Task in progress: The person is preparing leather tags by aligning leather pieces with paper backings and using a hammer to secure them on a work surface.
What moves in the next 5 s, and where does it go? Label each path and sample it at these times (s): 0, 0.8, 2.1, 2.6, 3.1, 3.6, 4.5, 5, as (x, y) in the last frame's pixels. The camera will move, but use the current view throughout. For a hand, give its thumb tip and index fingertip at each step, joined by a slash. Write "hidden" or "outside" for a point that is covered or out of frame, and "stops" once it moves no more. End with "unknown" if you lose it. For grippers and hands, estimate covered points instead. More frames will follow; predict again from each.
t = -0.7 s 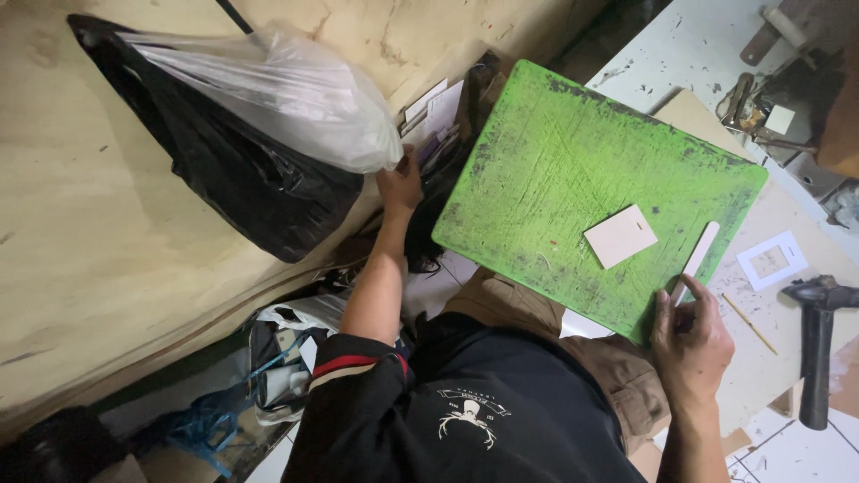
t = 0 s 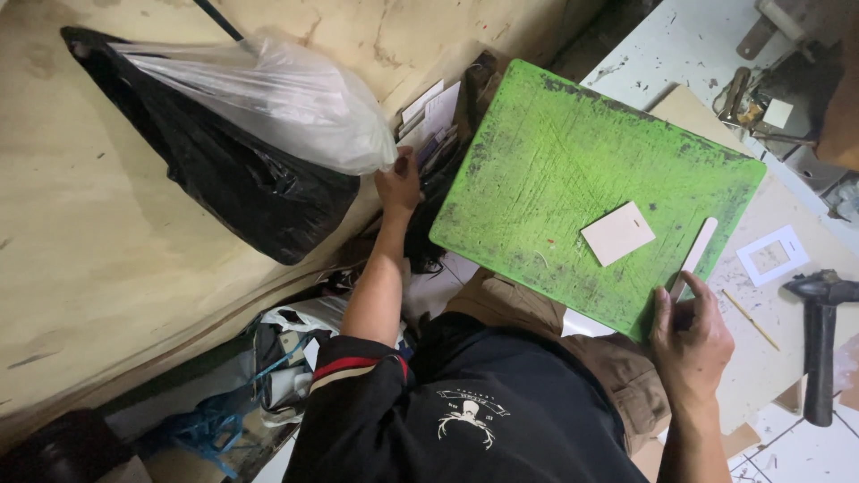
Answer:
thin wooden stick: (750, 319) (750, 319) (750, 319) (750, 319) (750, 319) (750, 319) (728, 304) (738, 290)
left hand: (409, 156)/(412, 152) (410, 157)/(413, 153) (411, 156)/(413, 152) (410, 155)/(412, 152) (422, 168)/(415, 160) (516, 191)/(519, 170) (630, 234)/(640, 213) (627, 228)/(634, 206)
right hand: (660, 294)/(684, 277) (659, 293)/(684, 276) (660, 293)/(684, 275) (659, 293)/(684, 276) (659, 295)/(683, 276) (661, 297)/(681, 277) (742, 325)/(747, 313) (729, 315)/(739, 297)

